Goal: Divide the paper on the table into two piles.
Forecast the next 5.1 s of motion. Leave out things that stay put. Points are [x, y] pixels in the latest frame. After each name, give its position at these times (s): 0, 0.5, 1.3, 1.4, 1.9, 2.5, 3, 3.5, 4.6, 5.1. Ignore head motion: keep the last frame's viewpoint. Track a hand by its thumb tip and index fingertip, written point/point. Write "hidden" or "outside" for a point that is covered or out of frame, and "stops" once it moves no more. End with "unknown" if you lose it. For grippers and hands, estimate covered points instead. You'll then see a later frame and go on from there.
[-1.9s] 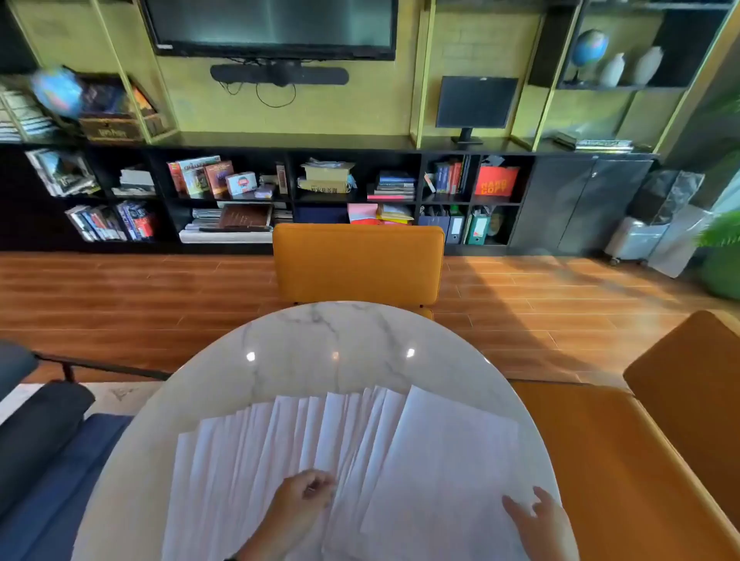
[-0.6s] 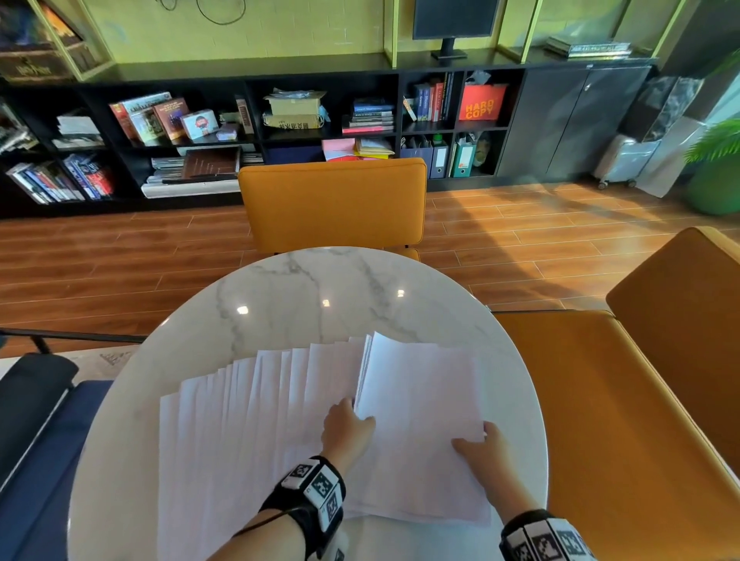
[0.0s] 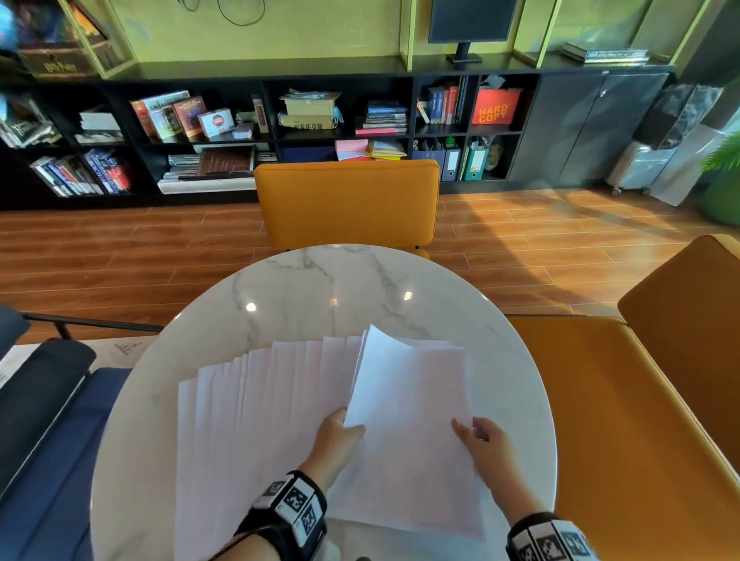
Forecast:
stack of white paper: [410, 434] [419, 421] [440, 454] [440, 454] [435, 452] [433, 457] [429, 447] [427, 448] [429, 449] [417, 446]
thin bunch of white sheets: [318, 393] [318, 393] [366, 398] [367, 398] [294, 341] [426, 435] hidden hidden hidden hidden
thin bunch of white sheets: hidden hidden [296, 416] [296, 416] [296, 416] [296, 416] [303, 415] [333, 416] [423, 446] hidden
left hand: [361, 430]/[365, 420] [371, 417]/[373, 400] [363, 410]/[334, 395] [370, 416]/[348, 399] [263, 368]/[246, 357] [387, 440]/[377, 418] [312, 418]/[270, 421] [325, 429]/[299, 406] [384, 447]/[368, 419] [282, 435]/[232, 441]
right hand: [451, 424]/[458, 429] [455, 410]/[479, 413] [476, 444]/[486, 435] [476, 443]/[483, 433] [471, 444]/[479, 432] [477, 412]/[472, 427] [463, 445]/[475, 433] [463, 446]/[475, 431] [459, 431]/[471, 428] [454, 441]/[466, 428]

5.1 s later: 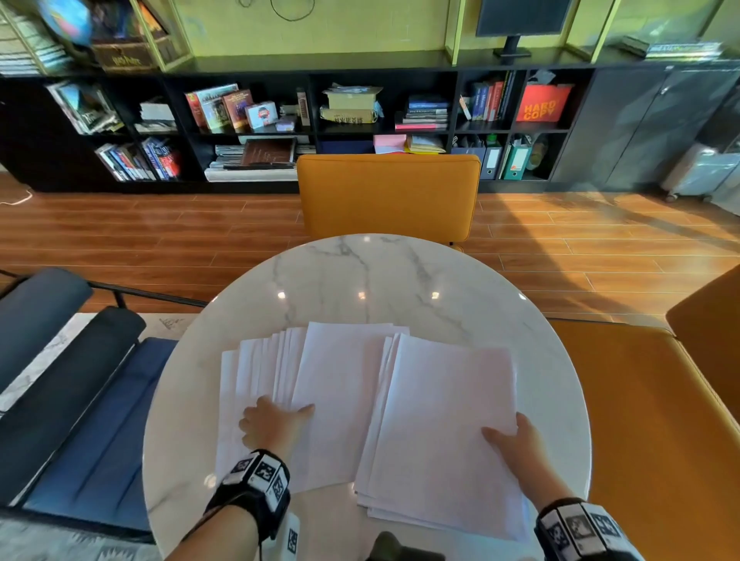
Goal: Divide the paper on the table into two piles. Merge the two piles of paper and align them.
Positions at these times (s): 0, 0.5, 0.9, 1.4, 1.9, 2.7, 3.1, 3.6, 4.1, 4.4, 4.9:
stack of white paper: [445, 434] [444, 433] [443, 433] [457, 454] [448, 432] [434, 432] [434, 430] [447, 454] [432, 434] stops
thin bunch of white sheets: [326, 403] [326, 398] [270, 337] [393, 407] [437, 437] hidden hidden hidden hidden hidden hidden
thin bunch of white sheets: hidden [290, 408] [290, 408] [290, 408] [290, 408] [312, 416] [268, 345] [391, 400] hidden hidden hidden
thin bunch of white sheets: [232, 399] [232, 399] [232, 399] [232, 399] [232, 399] [232, 399] [232, 399] [232, 399] [232, 399] [285, 413] [264, 373]
left hand: [315, 408]/[268, 410] [310, 409]/[294, 399] [244, 355]/[237, 349] [358, 401]/[357, 385] [401, 407]/[390, 402] [305, 424]/[282, 420] [234, 362]/[227, 357] [347, 397]/[343, 384] [368, 399]/[365, 403] [267, 431]/[212, 435] [225, 392]/[219, 388]
right hand: [484, 432]/[496, 421] [484, 432]/[495, 422] [484, 434]/[496, 422] [508, 397]/[496, 411] [480, 434]/[494, 422] [471, 431]/[486, 420] [469, 432]/[484, 420] [486, 394]/[478, 409] [468, 439]/[483, 423] [462, 437]/[481, 421] [465, 429]/[478, 420]

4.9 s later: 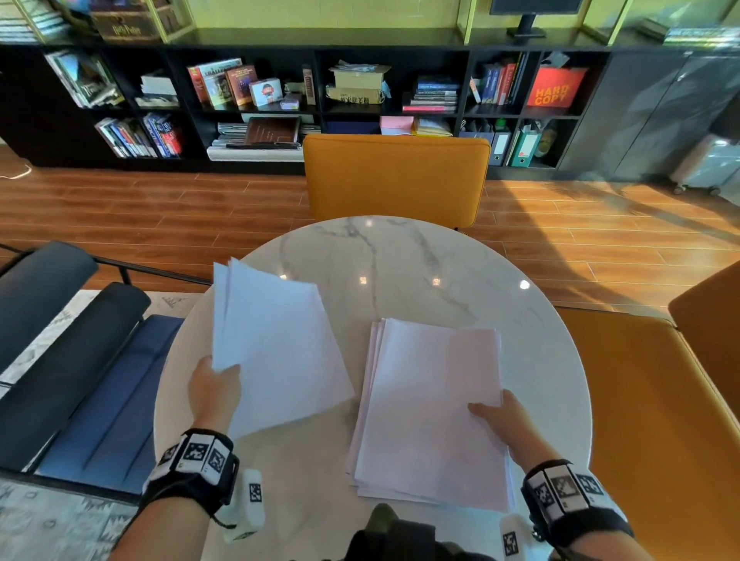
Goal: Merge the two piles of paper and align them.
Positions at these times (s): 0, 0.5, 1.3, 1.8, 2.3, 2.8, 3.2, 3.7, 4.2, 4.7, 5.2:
stack of white paper: [434, 411] [448, 436] [415, 364] [407, 332] [406, 326] [407, 336] [400, 345] [407, 340] [393, 341] [390, 317] [402, 321]
thin bunch of white sheets: [277, 347] [403, 366] hidden hidden hidden hidden hidden hidden hidden hidden hidden
left hand: [235, 366]/[229, 363] [352, 376]/[348, 364] [367, 334]/[346, 326] [348, 316]/[335, 296] [335, 292]/[328, 273] [337, 292]/[320, 266] [334, 314]/[326, 290] [347, 332]/[346, 316] [400, 287]/[399, 241] [331, 278]/[329, 256] [334, 324]/[319, 306]
right hand: [469, 408]/[482, 401] [502, 366]/[478, 398] [458, 368]/[461, 355] [439, 337]/[450, 331] [463, 304]/[473, 290] [465, 306]/[488, 274] [447, 326]/[466, 307] [434, 357]/[444, 354] [434, 327]/[455, 339] [485, 317]/[500, 289] [450, 331]/[457, 315]

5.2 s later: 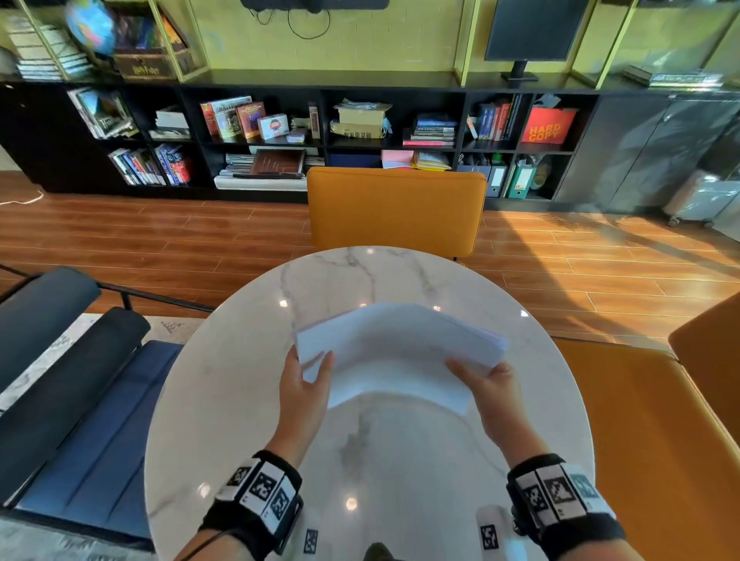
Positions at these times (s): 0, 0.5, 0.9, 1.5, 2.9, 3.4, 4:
stack of white paper: [399, 353] [396, 371] [396, 367] [397, 369] [412, 343] [409, 355] [407, 348]
left hand: [331, 355]/[317, 336] [327, 366]/[317, 358] [307, 350]/[301, 345] [317, 343]/[308, 335] [355, 333]/[342, 312] [342, 343]/[345, 337] [348, 377]/[344, 365]
right hand: [447, 364]/[454, 348] [441, 387]/[452, 372] [452, 366]/[455, 354] [457, 362]/[462, 344] [457, 331]/[464, 319] [451, 355]/[459, 339] [444, 382]/[439, 374]

